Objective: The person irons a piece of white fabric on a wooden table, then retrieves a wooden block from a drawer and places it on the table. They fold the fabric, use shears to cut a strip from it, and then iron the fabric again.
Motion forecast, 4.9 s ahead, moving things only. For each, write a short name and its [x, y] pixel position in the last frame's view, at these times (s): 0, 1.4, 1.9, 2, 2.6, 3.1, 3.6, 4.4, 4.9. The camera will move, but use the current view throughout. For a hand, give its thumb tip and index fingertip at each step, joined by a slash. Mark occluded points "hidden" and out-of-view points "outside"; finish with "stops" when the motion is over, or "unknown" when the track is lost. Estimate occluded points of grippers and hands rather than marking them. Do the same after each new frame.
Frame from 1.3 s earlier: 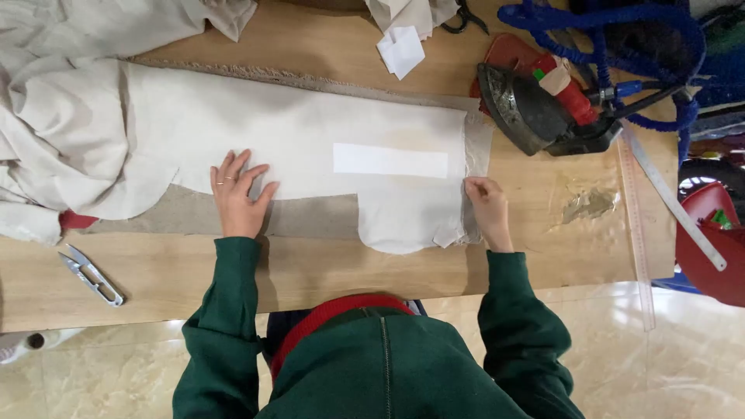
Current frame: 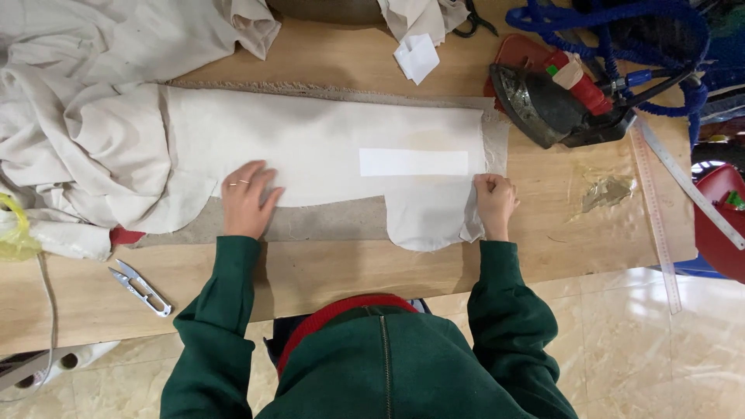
white fabric garment piece: [332, 151] [336, 100] [312, 19] [312, 22] [329, 114] [323, 139] [310, 126] [313, 129] [307, 131]
left hand: [283, 185]/[275, 174] [173, 26]/[171, 39] unknown
right hand: [478, 178]/[479, 182] [534, 85]/[551, 79] outside outside [493, 125]/[507, 116] [471, 133]/[482, 126] [416, 113]/[433, 116] [461, 155]/[465, 155] [446, 150]/[455, 144]

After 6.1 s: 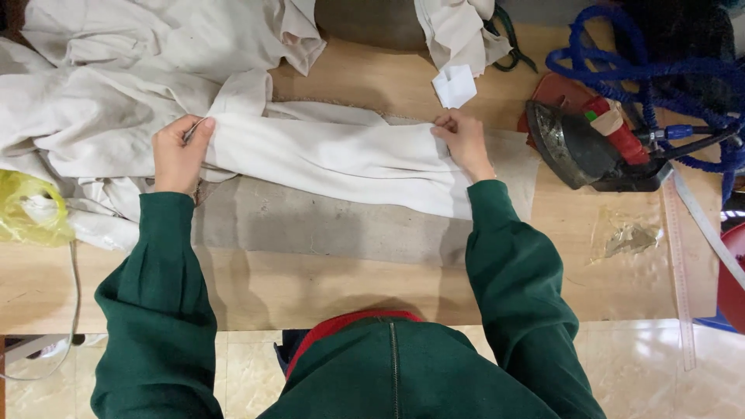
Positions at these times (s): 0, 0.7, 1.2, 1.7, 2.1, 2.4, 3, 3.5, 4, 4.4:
white fabric garment piece: [332, 154] [362, 110] [375, 117] [353, 168] [349, 168] [350, 168] [351, 164] [351, 163] [352, 162] [373, 128]
left hand: [210, 121]/[214, 131] [212, 31]/[208, 52] [148, 168]/[186, 160] [260, 235]/[252, 235] [309, 217]/[312, 202] [309, 205]/[305, 207] [357, 232]/[339, 210] [349, 209]/[335, 198] [311, 241]/[308, 238] [287, 121]/[284, 127]
right hand: [431, 130]/[435, 124] [525, 68]/[524, 52] [567, 195]/[560, 193] [468, 261]/[465, 256] [462, 237]/[466, 223] [464, 233]/[467, 231] [448, 239]/[471, 222] [445, 243]/[484, 222] [473, 230]/[479, 225] [549, 118]/[562, 105]

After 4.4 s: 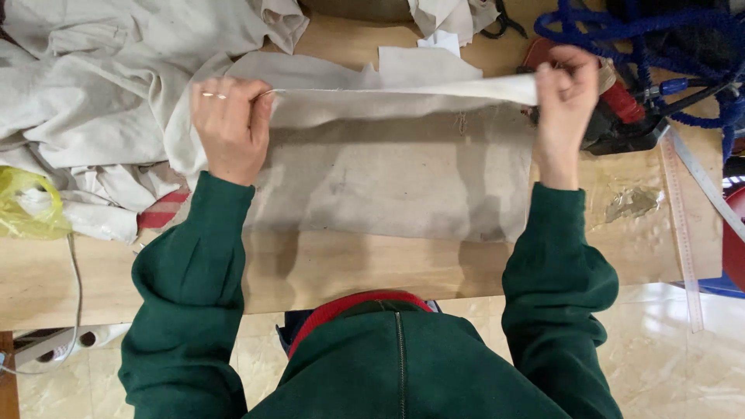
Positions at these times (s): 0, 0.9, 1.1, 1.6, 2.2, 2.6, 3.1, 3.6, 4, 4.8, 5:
white fabric garment piece: [355, 95] [364, 113] [360, 112] [363, 109] stops
left hand: [265, 91]/[265, 99] [355, 177]/[348, 169] [366, 165]/[358, 158] [369, 155]/[362, 158] [348, 166]/[346, 154] [358, 180]/[354, 160] [374, 188]/[358, 163] [344, 152]/[332, 127] [394, 203]/[389, 179] [395, 198]/[383, 164] [395, 199]/[384, 164]
right hand: [535, 74]/[549, 59] [424, 186]/[423, 175] [382, 210]/[381, 177] [383, 214]/[379, 180] [389, 188]/[385, 166] [399, 184]/[409, 153] [434, 198]/[444, 169] [485, 168]/[506, 151] [519, 140]/[533, 116] [398, 160]/[382, 145] [426, 119]/[424, 100]

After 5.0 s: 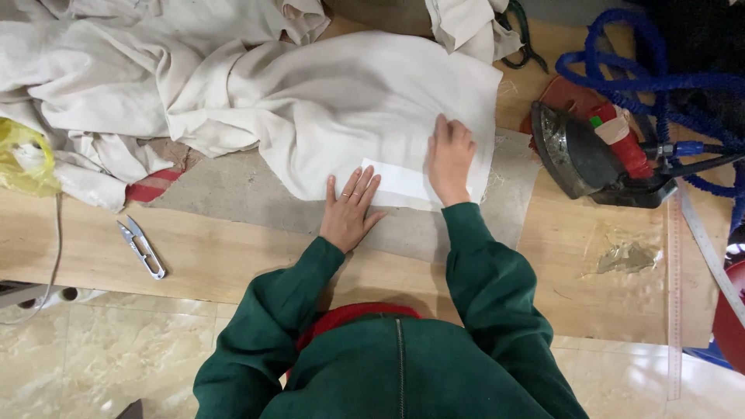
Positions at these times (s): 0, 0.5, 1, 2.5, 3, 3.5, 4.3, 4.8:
steam iron with red handle: [591, 151] [591, 151] [587, 148] [585, 152] [585, 152] [567, 166] [422, 191] [422, 199]
left hand: [386, 214]/[379, 177] [353, 178]/[333, 145] [335, 156]/[321, 127] [350, 201]/[346, 173] [329, 180]/[313, 155] [329, 182]/[312, 155] [330, 168]/[304, 151] [320, 165]/[304, 150]
right hand: [430, 140]/[431, 120] [443, 181]/[457, 145] [589, 131]/[628, 109] [395, 237]/[392, 208] [564, 153]/[605, 130] [565, 146]/[586, 132] [412, 187]/[439, 174] [415, 197]/[441, 180]

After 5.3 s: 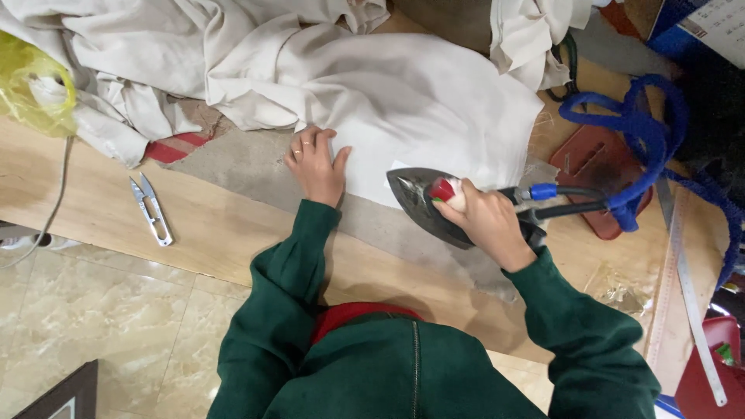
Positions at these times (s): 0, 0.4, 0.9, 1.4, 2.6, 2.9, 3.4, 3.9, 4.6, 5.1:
steam iron with red handle: [448, 207] [485, 248] [471, 231] [483, 253] [436, 203] [427, 193] [470, 231] [448, 208] [456, 223] [429, 199]
left hand: [349, 147]/[334, 137] [345, 139]/[336, 144] [351, 141]/[331, 131] [337, 148]/[323, 154] [349, 137]/[338, 143] [348, 137]/[338, 142] [349, 135]/[337, 142] [348, 136]/[337, 142] [345, 137]/[335, 144] [343, 133]/[332, 138]
right hand: [438, 207]/[463, 190] [480, 248]/[504, 232] [464, 240]/[488, 223] [482, 257]/[506, 249] [425, 205]/[451, 197] [415, 193]/[441, 179] [464, 231]/[491, 217] [437, 209]/[464, 193] [447, 221]/[474, 207] [417, 195]/[442, 183]

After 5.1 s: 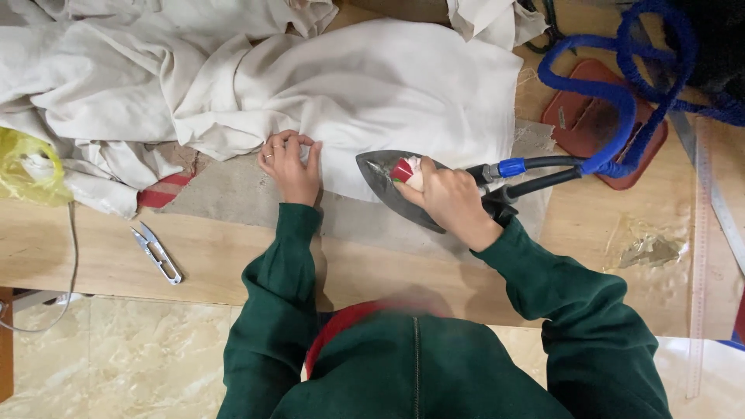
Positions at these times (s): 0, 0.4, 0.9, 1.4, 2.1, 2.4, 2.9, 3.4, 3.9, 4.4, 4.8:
steam iron with red handle: [413, 189] [415, 190] [416, 191] [416, 191] [416, 191] [427, 209] [578, 197] [615, 153] stops
left hand: [318, 139]/[308, 147] [311, 138]/[305, 146] [281, 139]/[291, 143] [271, 140]/[285, 143] [251, 140]/[262, 141] [254, 137]/[264, 139] [263, 138]/[268, 142] [290, 138]/[287, 141] [305, 160]/[287, 147] [161, 306]/[147, 307] [190, 269]/[182, 266]
right hand: [399, 187]/[425, 169] [403, 193]/[427, 172] [404, 193]/[429, 169] [404, 193]/[429, 168] [401, 191]/[427, 167] [417, 217]/[439, 191] [601, 156]/[597, 180] [653, 114]/[644, 124] [519, 193]/[537, 172] [455, 251]/[475, 224] [399, 288]/[417, 257]

